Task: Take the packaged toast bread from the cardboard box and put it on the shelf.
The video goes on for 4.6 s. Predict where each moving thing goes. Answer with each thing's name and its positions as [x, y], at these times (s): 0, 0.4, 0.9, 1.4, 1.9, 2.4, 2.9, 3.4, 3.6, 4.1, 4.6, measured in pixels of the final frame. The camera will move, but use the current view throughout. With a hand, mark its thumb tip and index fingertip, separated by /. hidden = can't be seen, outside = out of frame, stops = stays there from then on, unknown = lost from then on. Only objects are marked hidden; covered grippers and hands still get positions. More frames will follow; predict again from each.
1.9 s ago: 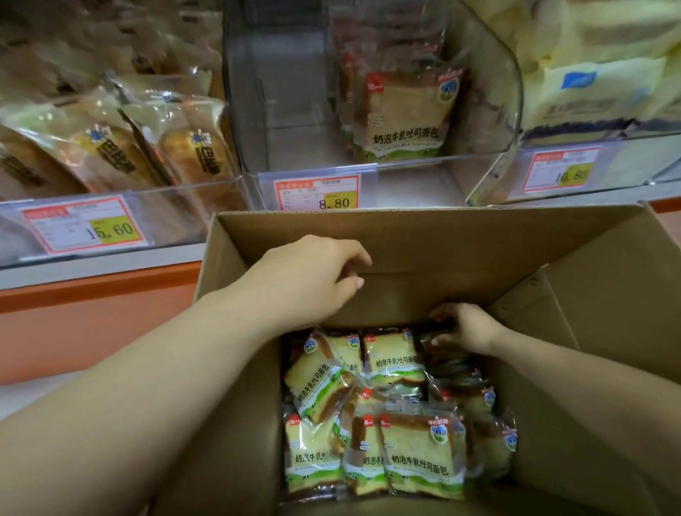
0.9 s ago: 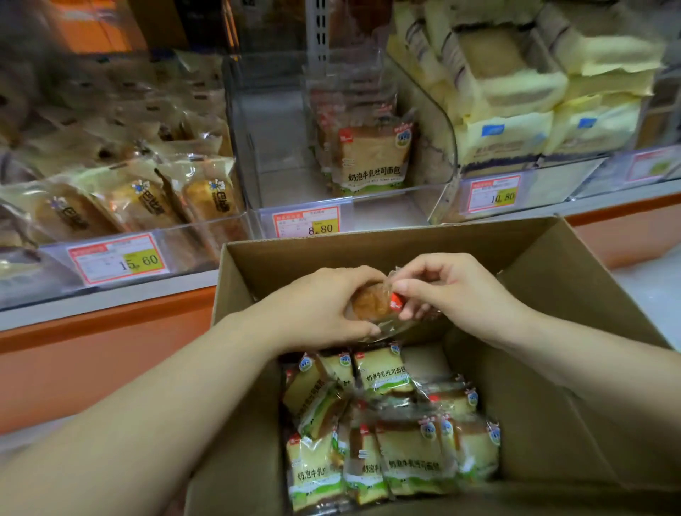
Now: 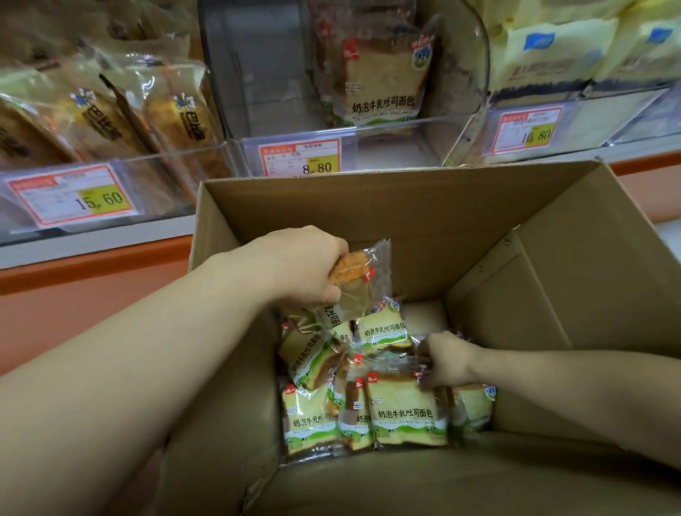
packaged toast bread: [349, 287] [353, 268] [343, 51] outside outside outside outside outside outside outside outside
packaged toast bread: [406, 407] [423, 354] [463, 239] [391, 15] [398, 101] [379, 116] [394, 126] [392, 119] stops
left hand: [345, 290]/[347, 271] [343, 271]/[344, 248] [284, 87]/[275, 3] outside outside outside outside outside outside outside [194, 2]/outside
right hand: [421, 386]/[430, 373] [444, 333]/[458, 319] [499, 192]/[487, 153] outside [447, 70]/[434, 46] [339, 92]/[321, 69] [306, 102]/[316, 100] outside outside outside outside

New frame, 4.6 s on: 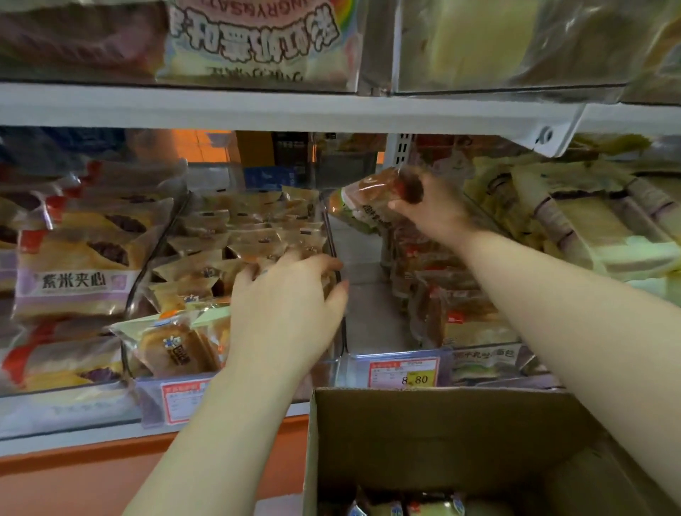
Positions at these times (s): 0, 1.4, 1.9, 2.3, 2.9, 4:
packaged toast bread: [372, 199] [351, 238] stops
packaged toast bread: outside outside outside outside outside [406, 494]
left hand: [345, 267]/[337, 245] [341, 270]/[335, 252] [374, 311]/[382, 290] [390, 408]/[402, 387] [375, 386]/[388, 373] [419, 498]/[422, 427]
right hand: [388, 199]/[395, 167] [362, 230]/[347, 221] [410, 316]/[388, 295] [445, 514]/[431, 489] outside outside/[476, 474]

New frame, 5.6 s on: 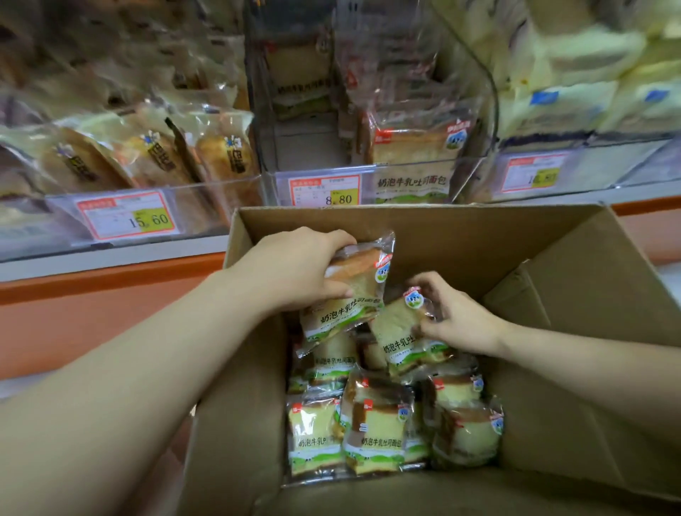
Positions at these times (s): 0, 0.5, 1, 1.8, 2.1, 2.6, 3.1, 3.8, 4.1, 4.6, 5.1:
packaged toast bread: [346, 290] [378, 277] [495, 214] outside outside outside outside [318, 48] [303, 19] [284, 47] [295, 46]
packaged toast bread: [406, 333] [532, 377] [546, 390] [365, 36] [336, 8] [321, 9] [311, 35] [314, 102] [310, 83] [299, 103] [285, 89]
left hand: [355, 287]/[357, 233] [376, 253]/[360, 196] [476, 242]/[453, 209] [322, 53]/outside [317, 25]/outside [307, 13]/outside [297, 39]/outside [301, 89]/[305, 19] [285, 50]/[288, 6] [269, 76]/[273, 43] [268, 74]/[274, 45]
right hand: [416, 326]/[408, 284] [541, 355]/[514, 288] [558, 305]/[652, 54] [438, 108]/outside [393, 102]/[398, 15] [338, 110]/[351, 72] [347, 110]/[366, 65] [349, 111]/[369, 64] [331, 57]/[353, 8] [301, 77]/[293, 11] [263, 59]/[265, 48]

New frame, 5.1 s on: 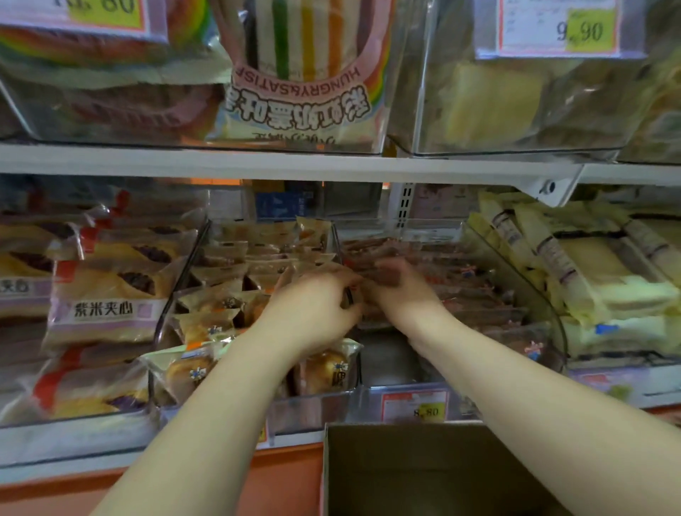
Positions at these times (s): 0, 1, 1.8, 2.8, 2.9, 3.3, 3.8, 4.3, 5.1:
packaged toast bread: hidden hidden outside outside outside outside [491, 320] [425, 264] [388, 275]
packaged toast bread: hidden hidden outside outside outside outside [510, 384] [436, 300] [395, 325]
left hand: [366, 300]/[367, 272] [385, 311]/[394, 284] [385, 408]/[386, 401] [410, 445]/[412, 420] outside/[458, 456] outside/[609, 479] [407, 382]/[466, 265] [422, 306]/[410, 224] [374, 312]/[356, 260]
right hand: [358, 282]/[359, 272] [420, 340]/[402, 307] outside outside outside outside/[568, 496] [495, 419]/[513, 254] [451, 306]/[451, 243] [405, 306]/[384, 253]

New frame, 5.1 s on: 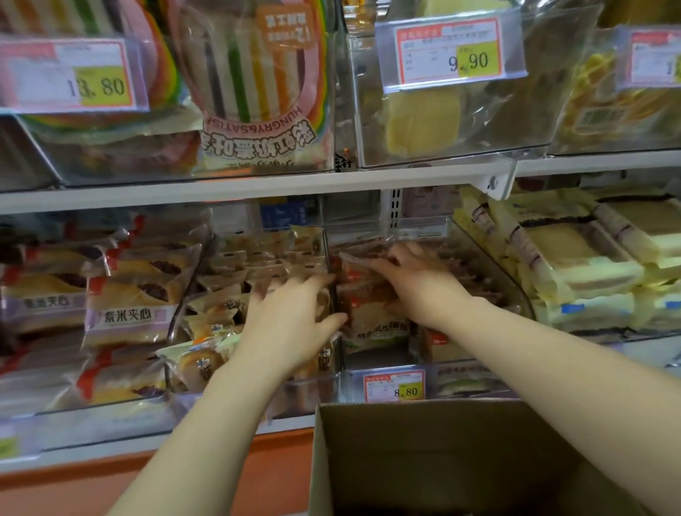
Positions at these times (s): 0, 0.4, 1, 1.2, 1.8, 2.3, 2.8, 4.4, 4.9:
packaged toast bread: [367, 271] [358, 289] [356, 291] [359, 292] [369, 297] [369, 297] [369, 297] hidden hidden
packaged toast bread: [375, 316] [373, 328] [369, 330] [372, 332] [372, 330] [374, 322] stops
left hand: [348, 304]/[333, 260] [334, 315]/[331, 299] [331, 322]/[330, 306] [329, 323]/[329, 305] [333, 323]/[330, 304] [333, 324]/[330, 304] [433, 400]/[440, 381] outside outside
right hand: [385, 299]/[363, 252] [356, 326]/[356, 272] [359, 319]/[340, 274] [363, 314]/[333, 293] [362, 349]/[346, 320] [393, 319]/[380, 297] [507, 416]/[476, 377] unknown

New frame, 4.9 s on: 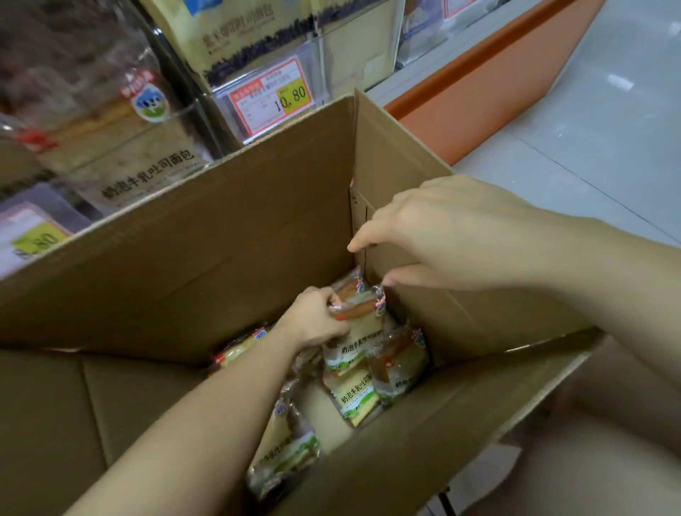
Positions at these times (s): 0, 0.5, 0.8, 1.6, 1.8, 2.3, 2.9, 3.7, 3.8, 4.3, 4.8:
packaged toast bread: [354, 330] [258, 359] outside hidden outside outside outside outside stops
packaged toast bread: [346, 293] [277, 289] [18, 348] hidden hidden hidden outside outside stops
left hand: [346, 328]/[338, 312] [266, 333]/[267, 286] [114, 363]/[104, 308] outside outside outside outside outside outside [6, 146]/outside outside
right hand: [379, 289]/[342, 255] [330, 336]/[278, 250] [198, 373]/[124, 237] outside outside outside outside [67, 129]/outside [53, 147]/outside [28, 132]/[20, 117] [161, 292]/[158, 283]

